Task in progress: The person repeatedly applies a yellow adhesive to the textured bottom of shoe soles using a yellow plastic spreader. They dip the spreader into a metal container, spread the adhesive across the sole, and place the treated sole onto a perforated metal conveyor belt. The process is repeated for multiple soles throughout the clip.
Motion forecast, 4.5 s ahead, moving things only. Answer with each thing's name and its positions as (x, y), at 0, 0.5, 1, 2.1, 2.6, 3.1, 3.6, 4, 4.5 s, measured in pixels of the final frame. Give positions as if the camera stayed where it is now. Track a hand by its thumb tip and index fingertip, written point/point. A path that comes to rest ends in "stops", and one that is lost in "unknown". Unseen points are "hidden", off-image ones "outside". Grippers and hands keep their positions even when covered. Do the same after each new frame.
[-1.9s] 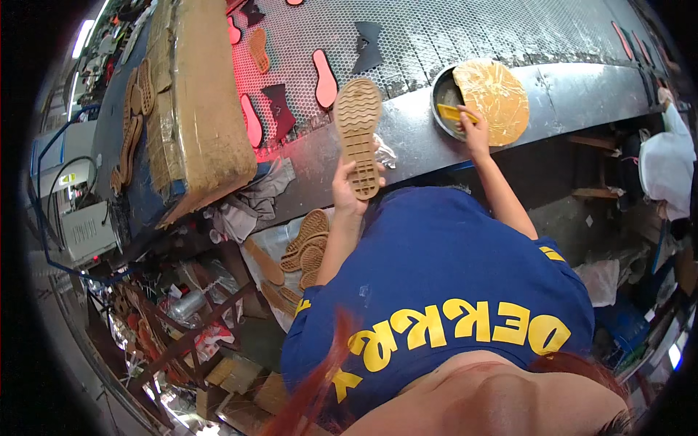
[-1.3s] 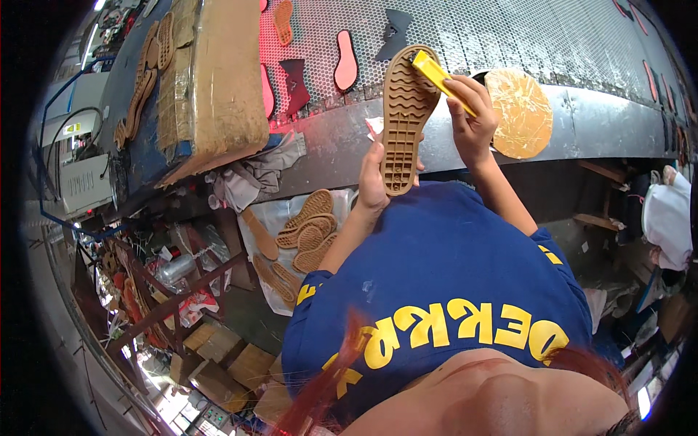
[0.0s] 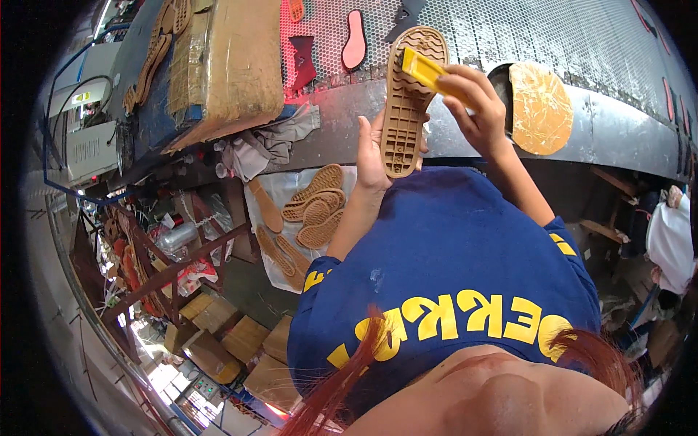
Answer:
yellow plastic spreader brush: (430, 73) (414, 91) (401, 133) (506, 86) (498, 108) (462, 99) (424, 99) (420, 96) (375, 138)
tan rubber shoe sole: (410, 102) (403, 107) (387, 100) (400, 93) (346, 124) (343, 138) (354, 143) (350, 146) (358, 132)
left hand: (355, 114)/(406, 99) (347, 114)/(402, 104) (331, 106)/(385, 92) (349, 96)/(399, 90) (386, 131)/(346, 94) (390, 128)/(354, 99) (404, 133)/(364, 104) (403, 135)/(363, 105) (352, 101)/(357, 85)
right hand: (442, 97)/(443, 79) (433, 116)/(432, 98) (416, 153)/(416, 134) (519, 94)/(511, 84) (497, 114)/(496, 110) (474, 110)/(476, 99) (429, 120)/(435, 104) (427, 116)/(433, 100) (386, 176)/(390, 141)

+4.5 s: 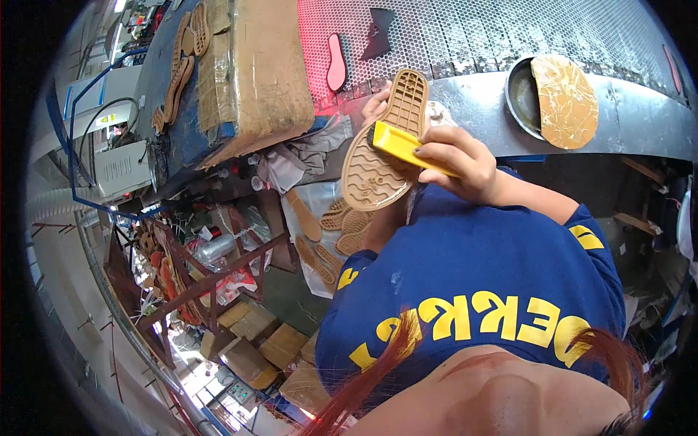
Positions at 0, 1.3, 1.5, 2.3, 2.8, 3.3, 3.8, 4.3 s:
yellow plastic spreader brush: (407, 147) (417, 138) (432, 81) (389, 119) (390, 141) (453, 74) (515, 98) (477, 56)
tan rubber shoe sole: (389, 142) (386, 119) (384, 127) (377, 129) (379, 125) (358, 118) (352, 113) (362, 100)
left hand: (381, 112)/(383, 95) (438, 143)/(421, 100) (382, 143)/(392, 90) (338, 129)/(388, 105) (343, 118)/(388, 95) (325, 124)/(356, 81) (324, 130)/(358, 84) (344, 126)/(380, 77)
right hand: (420, 184)/(421, 149) (437, 171)/(440, 141) (441, 91)/(447, 76) (415, 125)/(401, 118) (418, 137)/(397, 128) (466, 86)/(458, 73) (518, 104)/(516, 97) (514, 71)/(498, 48)

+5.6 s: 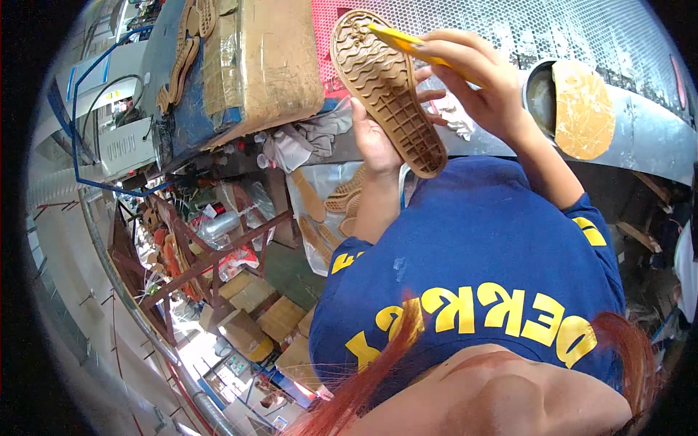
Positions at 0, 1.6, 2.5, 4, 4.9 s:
yellow plastic spreader brush: (412, 46) (531, 81) (544, 106) (461, 119) (457, 155)
tan rubber shoe sole: (387, 93) (338, 1) (338, 1) (338, 1) hidden
tan rubber shoe sole: hidden (360, 209) (417, 90) (445, 101) (456, 110)
left hand: (342, 101)/(401, 64) (374, 209)/(346, 194) (408, 110)/(405, 106) (391, 100)/(451, 91) (387, 90)/(460, 93)
right hand: (434, 69)/(421, 49) (541, 83)/(537, 74) (547, 107)/(548, 102) (470, 140)/(480, 122) (482, 153)/(480, 149)

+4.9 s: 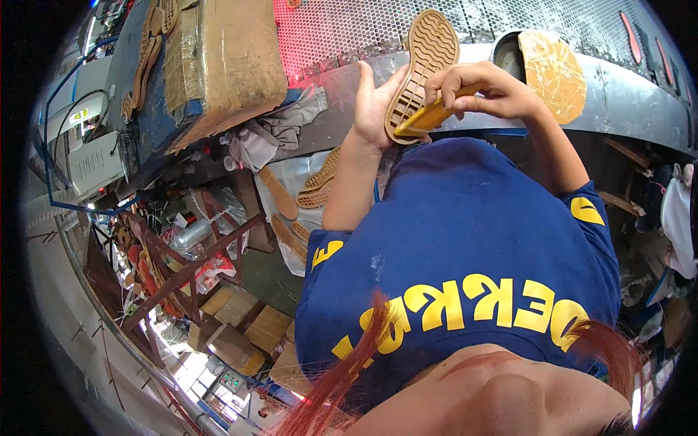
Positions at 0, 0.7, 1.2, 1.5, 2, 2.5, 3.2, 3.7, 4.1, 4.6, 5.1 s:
yellow plastic spreader brush: (430, 116) (520, 74) (492, 59) (455, 59) (407, 89) (389, 115) (454, 24) (388, 102) (368, 123) (474, 27) (527, 78)
tan rubber shoe sole: (423, 77) (367, 92) (369, 101) (379, 110) (381, 100) (392, 96) (374, 81) (369, 85) (354, 84) outside hidden
left hand: (351, 64)/(426, 62) (404, 87)/(371, 56) (412, 89)/(390, 57) (427, 99)/(389, 58) (383, 70)/(370, 50) (416, 87)/(398, 53) (367, 69)/(409, 51) (331, 64)/(388, 43) (321, 66)/(370, 43) (272, 8)/outside (352, 150)/(325, 147)
right hand: (456, 110)/(454, 108) (514, 78)/(512, 73) (514, 70)/(504, 61) (472, 69)/(467, 59) (415, 120)/(424, 91) (404, 158)/(406, 117) (468, 29)/(471, 15) (426, 107)/(408, 100) (404, 125)/(381, 120) (489, 31)/(482, 20) (533, 78)/(532, 72)

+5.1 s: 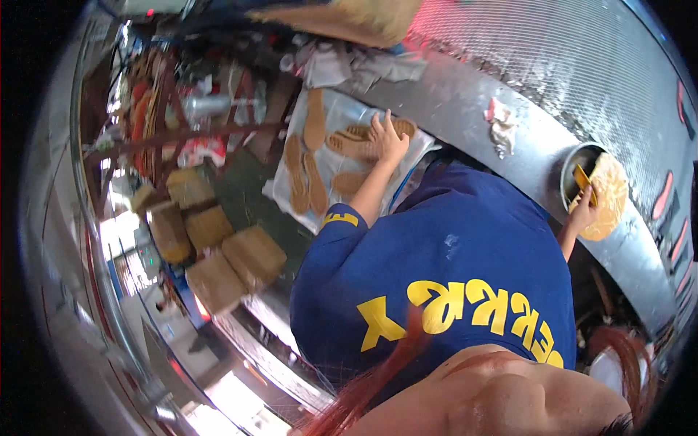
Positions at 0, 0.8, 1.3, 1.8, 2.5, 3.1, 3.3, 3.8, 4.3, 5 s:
yellow plastic spreader brush: (585, 183) (577, 193) (570, 173) (586, 168) (583, 125) (553, 142) (540, 147) (517, 163) (526, 177) (579, 179)
tan rubber shoe sole: (354, 146) (372, 167) (399, 90) (492, 87) (550, 149) (546, 139) (542, 128) (532, 118) (544, 148) (506, 116)
left hand: (408, 131)/(386, 112) (374, 168)/(359, 156) (387, 86)/(386, 86) (484, 104)/(492, 102) (492, 119)/(531, 143) (484, 103)/(531, 136) (482, 92)/(530, 123) (473, 74)/(530, 108) (493, 83)/(541, 137) (521, 132)/(508, 69)
right hand: (589, 187)/(591, 181) (578, 197)/(581, 192) (571, 177)/(575, 172) (597, 183)/(596, 174) (574, 143)/(585, 136) (557, 165)/(563, 152) (539, 172)/(550, 159) (521, 191)/(531, 176) (554, 190)/(548, 184) (572, 183)/(574, 175)

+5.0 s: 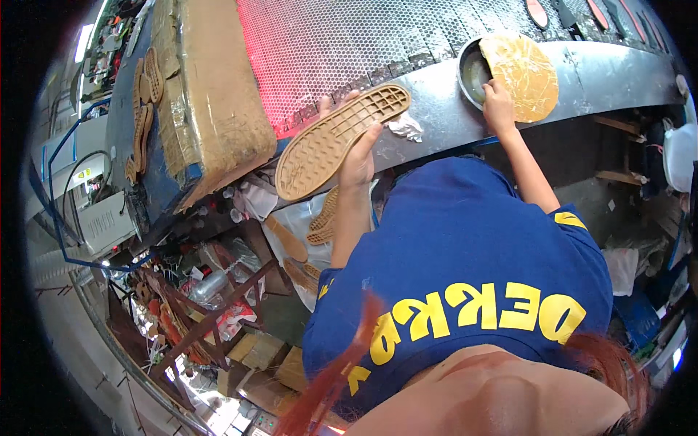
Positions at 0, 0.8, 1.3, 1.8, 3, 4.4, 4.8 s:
yellow plastic spreader brush: (491, 85) (427, 85) (414, 92) (363, 143) (352, 174) (362, 98) (465, 73)
tan rubber shoe sole: (339, 141) (345, 151) (355, 150) (354, 139) (370, 136) (356, 143) (360, 115)
left hand: (377, 127)/(327, 96) (385, 144)/(333, 108) (403, 144)/(378, 99) (396, 126)/(343, 94) (407, 155)/(363, 105) (321, 126)/(360, 102) (356, 108)/(367, 100)
right hand: (489, 95)/(485, 87) (451, 96)/(440, 85) (429, 109)/(428, 94) (380, 185)/(376, 151) (394, 195)/(380, 179) (371, 94)/(364, 88) (473, 71)/(471, 64)

